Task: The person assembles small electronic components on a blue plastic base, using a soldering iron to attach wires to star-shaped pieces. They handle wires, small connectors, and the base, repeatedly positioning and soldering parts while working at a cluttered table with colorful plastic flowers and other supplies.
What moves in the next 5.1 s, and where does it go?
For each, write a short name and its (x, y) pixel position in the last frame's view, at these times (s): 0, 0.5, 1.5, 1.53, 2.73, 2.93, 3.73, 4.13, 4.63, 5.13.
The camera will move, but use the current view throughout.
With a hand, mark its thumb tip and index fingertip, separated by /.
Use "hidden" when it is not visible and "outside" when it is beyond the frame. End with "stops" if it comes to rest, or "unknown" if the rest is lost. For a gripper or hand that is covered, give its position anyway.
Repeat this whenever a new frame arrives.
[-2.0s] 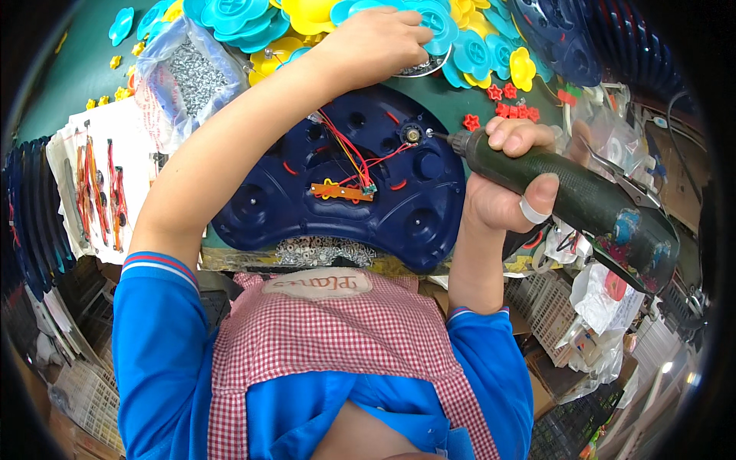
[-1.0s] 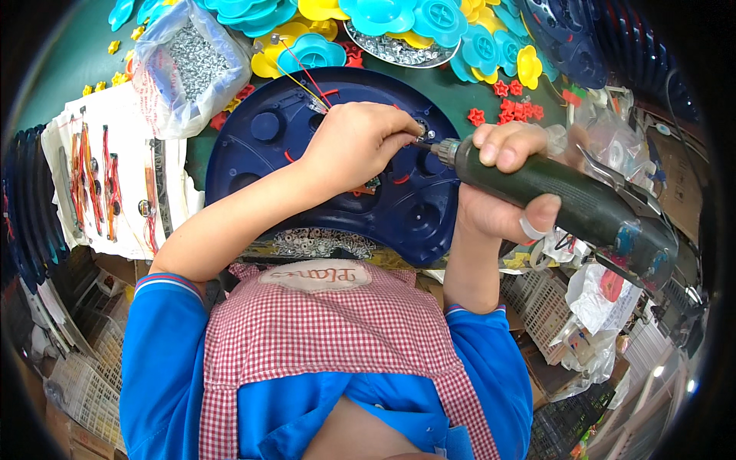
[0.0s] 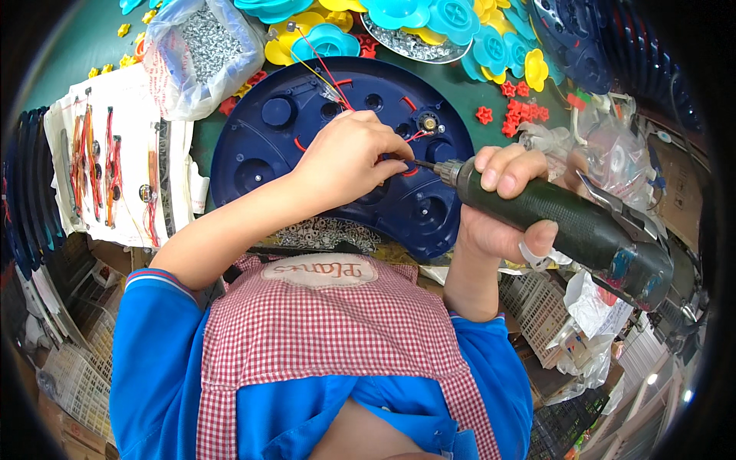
dark green electric screwdriver: (558, 222) (562, 222) (555, 170) (553, 166) (582, 179) (567, 195) stops
navy blue plastic base: (368, 190) (368, 190) (368, 190) (368, 190) (368, 190) (368, 190) (368, 190) (368, 190) (299, 171) (308, 165)
wire harness with orange circuit board: (371, 181) (371, 181) (371, 181) (371, 181) (361, 175) (356, 173) (355, 172) (358, 172) stops
left hand: (400, 172)/(403, 157) (399, 172)/(398, 158) (389, 138)/(394, 123) (388, 137)/(393, 124) (341, 140)/(346, 130) (341, 152)/(342, 141) (351, 112)/(350, 99) (344, 124)/(337, 113) (335, 122)/(329, 79) (337, 129)/(335, 106)
right hand: (555, 255)/(581, 142) (567, 272)/(593, 152) (512, 151)/(502, 93) (510, 147)/(511, 87) (569, 164)/(578, 157) (478, 178)/(501, 169) (376, 111)/(374, 100) (366, 115)/(358, 103) (356, 108)/(350, 99) (396, 105)/(390, 91)

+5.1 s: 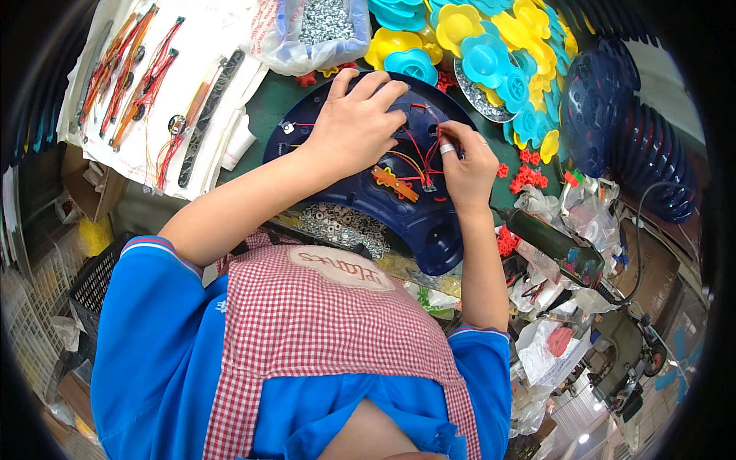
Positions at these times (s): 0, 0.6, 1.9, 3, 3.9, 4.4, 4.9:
navy blue plastic base: hidden hidden (596, 109) (596, 109) (596, 109) (602, 116) (639, 98)
yellow plastic flower: hidden hidden hidden hidden (455, 43) (319, 146) (362, 155)
turquoise plastic flower: hidden hidden hidden hidden (465, 132) (444, 208) (444, 208)
right hand: (444, 139)/(446, 127) (438, 128)/(430, 115) (450, 167)/(455, 157) (491, 142)/(479, 130) (473, 141)/(479, 126) (564, 117)/(572, 120) (609, 96)/(613, 101)

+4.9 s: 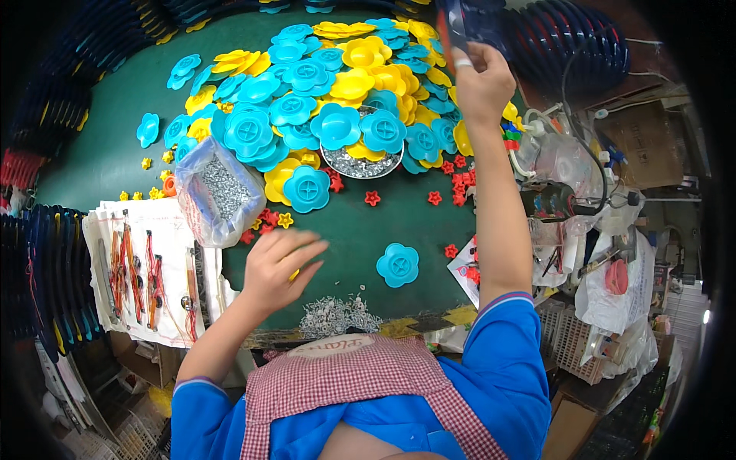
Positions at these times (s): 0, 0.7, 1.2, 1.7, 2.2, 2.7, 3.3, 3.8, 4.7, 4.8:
navy blue plastic base: (466, 25) (325, 200) (334, 230) (342, 241) (343, 245) stops
small yellow star piece: hidden hidden hidden hidden hidden hidden (219, 199) (343, 267) (335, 268) (335, 268)
small red star piece: hidden hidden hidden hidden hidden (430, 199) (413, 210) (356, 265) stops
left hand: (315, 267)/(319, 238) (202, 231)/(215, 205) (253, 269)/(227, 229) (261, 263)/(247, 242) (260, 262)/(246, 243) (162, 182)/(164, 160) (224, 207)/(220, 190) (335, 273)/(339, 264) (328, 305)/(329, 298) (324, 326)/(326, 323)
right hand: (453, 53)/(462, 52) (436, 205)/(441, 165) (415, 260)/(429, 222) (430, 262)/(445, 228) (433, 265)/(447, 228) (435, 220)/(437, 202) (412, 220)/(409, 205) (363, 272)/(363, 261) (347, 320)/(344, 313) (347, 319)/(346, 313)

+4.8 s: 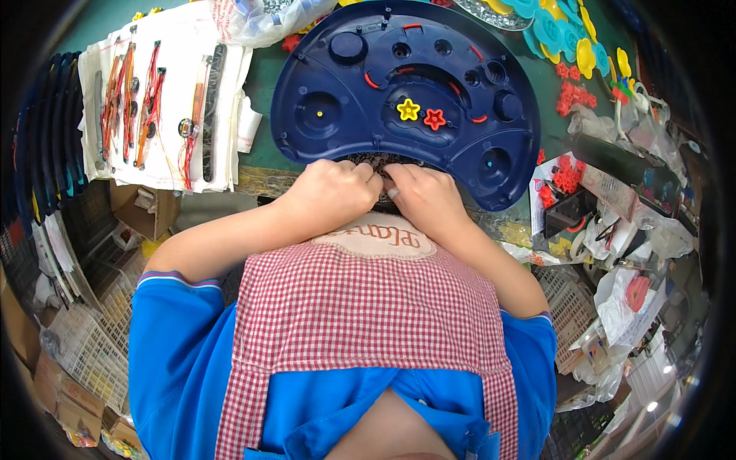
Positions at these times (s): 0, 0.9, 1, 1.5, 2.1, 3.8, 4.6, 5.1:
dark green electric screwdriver: (624, 171) (624, 171) (624, 171) (624, 171) hidden hidden (535, 224) (549, 233)
wire harness with orange circuit board: (198, 102) (198, 102) (198, 102) (198, 102) (198, 102) (90, 52) (417, 122) (418, 150)
left hand: (365, 186)/(368, 182) (405, 107)/(402, 101) (407, 106)/(402, 101) (407, 105)/(405, 98) (368, 138)/(369, 128) unknown
right hand: (393, 186)/(394, 178) (453, 120)/(448, 109) (453, 119)/(448, 108) (445, 121)/(449, 116) (449, 124)/(453, 117) (494, 117)/(499, 114) (486, 224)/(525, 148) (517, 284)/(560, 156)

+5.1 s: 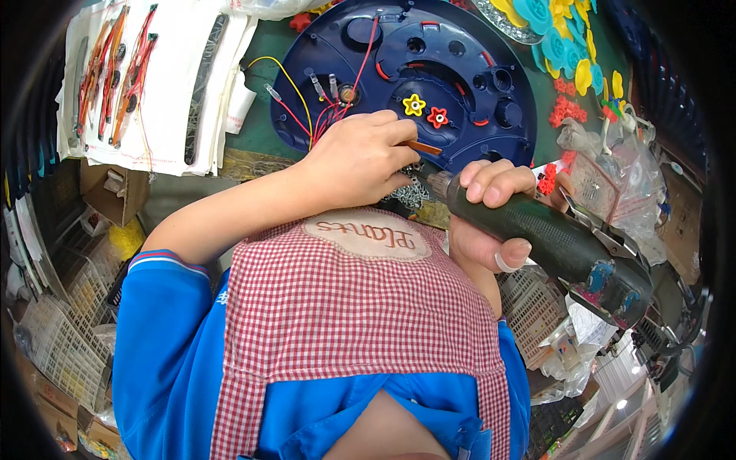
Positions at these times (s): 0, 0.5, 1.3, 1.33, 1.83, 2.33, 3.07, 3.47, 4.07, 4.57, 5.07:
dark green electric screwdriver: (550, 239) (562, 239) (541, 175) (541, 175) (542, 176) (583, 214) (578, 186) (589, 192) (595, 185) (594, 195) (601, 205)
wire harness with orange circuit board: (419, 146) (435, 147) (446, 101) (447, 101) (457, 109) (437, 119) (450, 97) (407, 42) (414, 29) (403, 45) (405, 49)
left hand: (400, 170)/(412, 158) (409, 173)/(418, 156) (425, 121)/(429, 108) (421, 120)/(425, 106) (420, 110)/(433, 99) (417, 116)/(415, 108) (423, 121)/(429, 108) (434, 115)/(441, 104) (428, 99)/(443, 74) (414, 80)/(402, 68) (396, 62)/(384, 53)
right hand: (523, 286)/(566, 170) (555, 283)/(592, 168) (473, 177)/(488, 116) (471, 179)/(484, 116) (472, 179)/(482, 118) (571, 220)/(596, 123) (560, 190)/(588, 106) (574, 201)/(609, 109) (577, 161)/(607, 109) (585, 190)/(612, 119) (591, 199)/(619, 136)

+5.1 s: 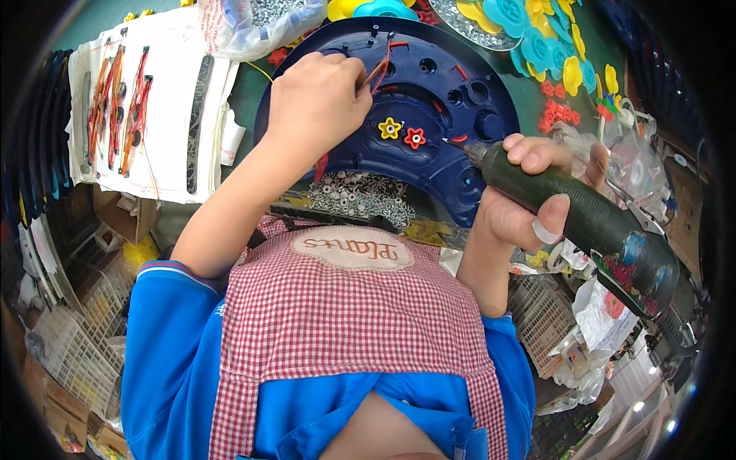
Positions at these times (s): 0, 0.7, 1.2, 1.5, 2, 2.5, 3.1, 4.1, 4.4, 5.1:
dark green electric screwdriver: (581, 215) (580, 224) (573, 219) (554, 213) (551, 204) (545, 202) (529, 144) (529, 195) (528, 178) (528, 246)
wire harness with orange circuit board: (375, 74) (415, 122) (422, 141) (421, 141) (422, 141) (423, 143) (407, 135) stops
left hand: (370, 87)/(358, 80) (401, 130)/(408, 114) (418, 143)/(421, 132) (412, 142)/(418, 132) (414, 144)/(418, 132) (416, 145)/(418, 133) (389, 134)/(391, 122) (387, 135)/(388, 126) (387, 131)/(389, 121) (376, 200)/(382, 190)
right hand: (562, 211)/(600, 137) (558, 208)/(602, 147) (546, 203)/(585, 136) (511, 196)/(555, 126) (502, 184)/(546, 120) (475, 196)/(516, 114) (469, 129)/(509, 62) (461, 181)/(505, 97) (468, 193)/(522, 85) (512, 295)/(544, 160)

